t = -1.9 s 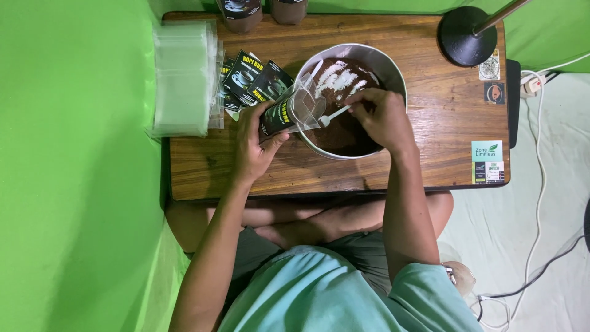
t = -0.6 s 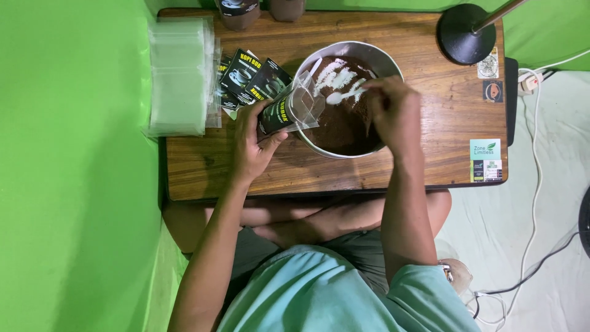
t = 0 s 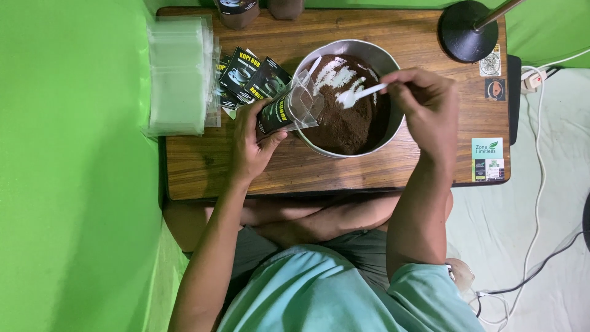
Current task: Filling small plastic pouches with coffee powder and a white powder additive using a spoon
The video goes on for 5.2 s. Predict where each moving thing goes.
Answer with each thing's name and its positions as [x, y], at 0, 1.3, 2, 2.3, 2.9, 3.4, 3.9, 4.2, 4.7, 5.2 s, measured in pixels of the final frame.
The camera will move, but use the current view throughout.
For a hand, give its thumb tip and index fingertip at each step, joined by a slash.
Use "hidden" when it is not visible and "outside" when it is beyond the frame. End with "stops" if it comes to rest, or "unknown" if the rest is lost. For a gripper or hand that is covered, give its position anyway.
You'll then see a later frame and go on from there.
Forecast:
clear coffee pouch with black label: [287, 111] [256, 114] [271, 111] [272, 115] [270, 112] [270, 115] stops
small white plastic spoon: [362, 93] [343, 106] [326, 92] [307, 101] [272, 116] [269, 122] [267, 128] [262, 127] [270, 124] [271, 131]
left hand: [288, 130]/[271, 100] [284, 135]/[264, 104] [290, 131]/[268, 105] [290, 127]/[267, 101] [288, 124]/[268, 98] [289, 129]/[272, 102] [286, 129]/[270, 101] [285, 129]/[264, 93] [275, 131]/[265, 103] [289, 129]/[269, 101]
right hand: [393, 86]/[385, 80] [370, 109]/[359, 105] [371, 90]/[375, 109] [288, 114]/[275, 110] [275, 102]/[267, 102] [279, 112]/[282, 119] [270, 115]/[260, 119] [265, 104]/[257, 114] [279, 104]/[269, 112] [274, 109]/[269, 112]

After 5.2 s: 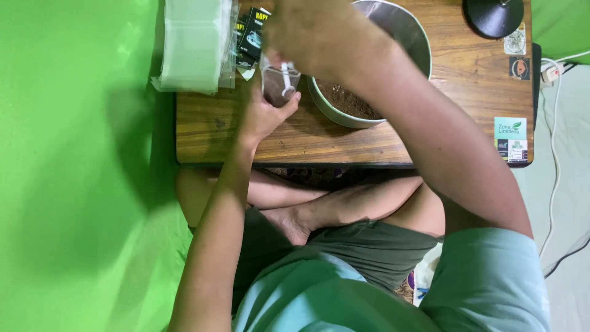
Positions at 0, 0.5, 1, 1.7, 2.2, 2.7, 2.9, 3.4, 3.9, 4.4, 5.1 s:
clear coffee pouch with black label: [278, 83] [277, 85] [277, 89] [275, 79] [283, 82] [288, 95] [291, 92] [292, 86] [296, 85] [296, 84] [284, 79]
small white plastic spoon: [286, 78] [284, 80] [282, 82] [288, 58] [294, 38] [364, 75] [359, 80] [350, 81] [374, 53] [339, 60] [351, 82]
left hand: [298, 98]/[279, 62] [296, 99]/[277, 61] [294, 103]/[282, 72] [299, 104]/[282, 75] [302, 107]/[285, 85] [293, 108]/[282, 77] [298, 104]/[286, 75] [300, 111]/[286, 76] [301, 113]/[287, 79] [300, 112]/[286, 80] [293, 106]/[277, 73]
right hand: [291, 51]/[285, 55] [285, 47]/[270, 47] [297, 57]/[273, 62] [310, 42]/[288, 51] [333, 28]/[311, 24] [387, 78]/[378, 69] [380, 79]/[371, 73] [373, 76]/[365, 73] [408, 50]/[405, 40] [389, 64]/[371, 59] [375, 79]/[365, 74]

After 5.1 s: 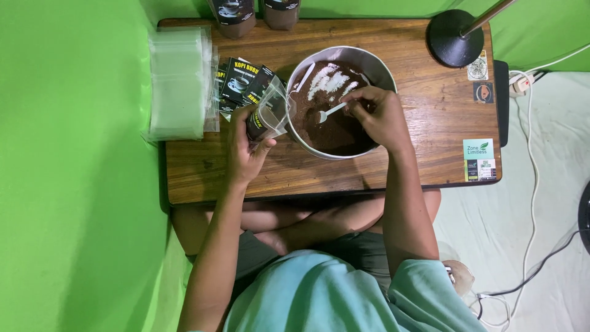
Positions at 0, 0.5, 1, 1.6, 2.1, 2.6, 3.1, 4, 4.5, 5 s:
small white plastic spoon: [333, 111] [327, 97] [327, 93] [333, 109] [326, 98] [318, 96] [331, 113] [341, 85] [330, 113] [328, 96]
right hand: [355, 106]/[345, 103] [356, 92]/[347, 87] [365, 93]/[351, 91] [355, 105]/[347, 102] [359, 93]/[349, 88] [359, 96]/[342, 93] [352, 109]/[344, 106] [373, 85]/[359, 80] [354, 109]/[347, 106] [365, 93]/[355, 87]

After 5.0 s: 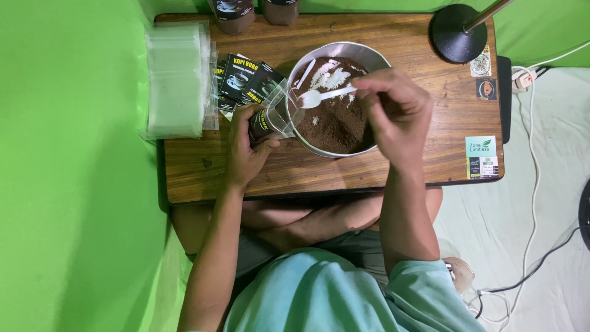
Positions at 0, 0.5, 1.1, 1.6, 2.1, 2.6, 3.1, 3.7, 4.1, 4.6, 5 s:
small white plastic spoon: [327, 95] [334, 103] [347, 95] [322, 100] [331, 103] [348, 95] [313, 100] [328, 110] [344, 100] [316, 102] [289, 111]
right hand: [364, 93]/[354, 86] [358, 99]/[349, 96] [374, 90]/[367, 85] [359, 94]/[347, 91] [350, 103]/[342, 100] [372, 92]/[362, 87] [349, 96]/[335, 93] [347, 105]/[341, 103] [370, 95]/[359, 91] [356, 96]/[341, 92] [318, 101]/[310, 107]

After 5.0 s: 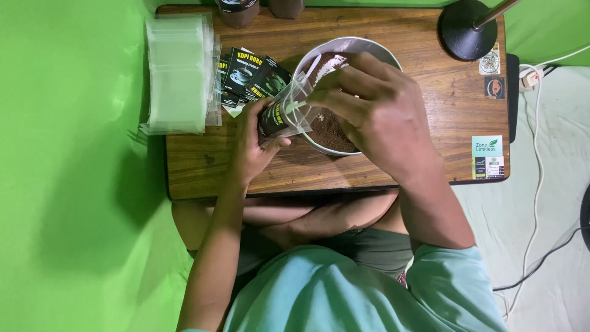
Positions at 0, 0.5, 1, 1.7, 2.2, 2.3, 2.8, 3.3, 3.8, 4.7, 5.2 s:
clear coffee pouch with black label: [282, 113] [274, 124] [273, 126] [274, 134] [272, 131] [273, 133] [271, 135] [273, 133] [277, 124] [277, 130] [276, 130]
small white plastic spoon: [297, 105] [290, 118] [284, 130] [274, 135] [275, 134] [275, 134] [275, 133] [270, 134] [273, 121] [277, 132] [263, 126]
left hand: [294, 139]/[273, 101] [287, 144]/[274, 102] [284, 144]/[271, 104] [292, 145]/[280, 112] [289, 141]/[279, 111] [289, 142]/[278, 108] [285, 142]/[277, 120] [291, 143]/[278, 112] [297, 149]/[273, 108] [298, 145]/[289, 119] [297, 146]/[287, 114]
right hand: [327, 95]/[318, 102] [295, 107]/[282, 103] [296, 99]/[285, 104] [288, 111]/[283, 118] [301, 109]/[299, 118] [296, 113]/[295, 122] [292, 106]/[280, 116] [278, 115]/[268, 118] [281, 102]/[272, 112] [280, 116]/[272, 121] [277, 114]/[269, 119]

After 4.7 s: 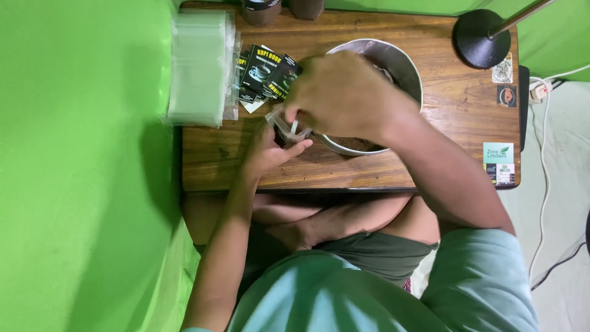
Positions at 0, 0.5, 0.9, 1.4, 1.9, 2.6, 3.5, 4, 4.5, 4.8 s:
clear coffee pouch with black label: [289, 128] [287, 127] [282, 124] [288, 123] [286, 129] [291, 128] [293, 129] [292, 125] [292, 117] [294, 116]
small white plastic spoon: [294, 126] [281, 119] hidden hidden hidden hidden hidden [294, 122] [292, 105] [309, 98]
left hand: [308, 144]/[301, 118] [308, 144]/[299, 112] [306, 143]/[295, 107] [309, 145]/[297, 111] [311, 147]/[291, 108] [309, 143]/[285, 101] [305, 147]/[292, 106] [299, 144]/[281, 103] stops
right hand: [298, 110]/[289, 115] [295, 108]/[287, 113] [306, 97]/[304, 110] [312, 101]/[312, 107] [308, 112]/[306, 117] [315, 109]/[311, 114] [320, 112]/[319, 118] [310, 114]/[302, 113] [321, 97]/[305, 94] [334, 95]/[335, 105]

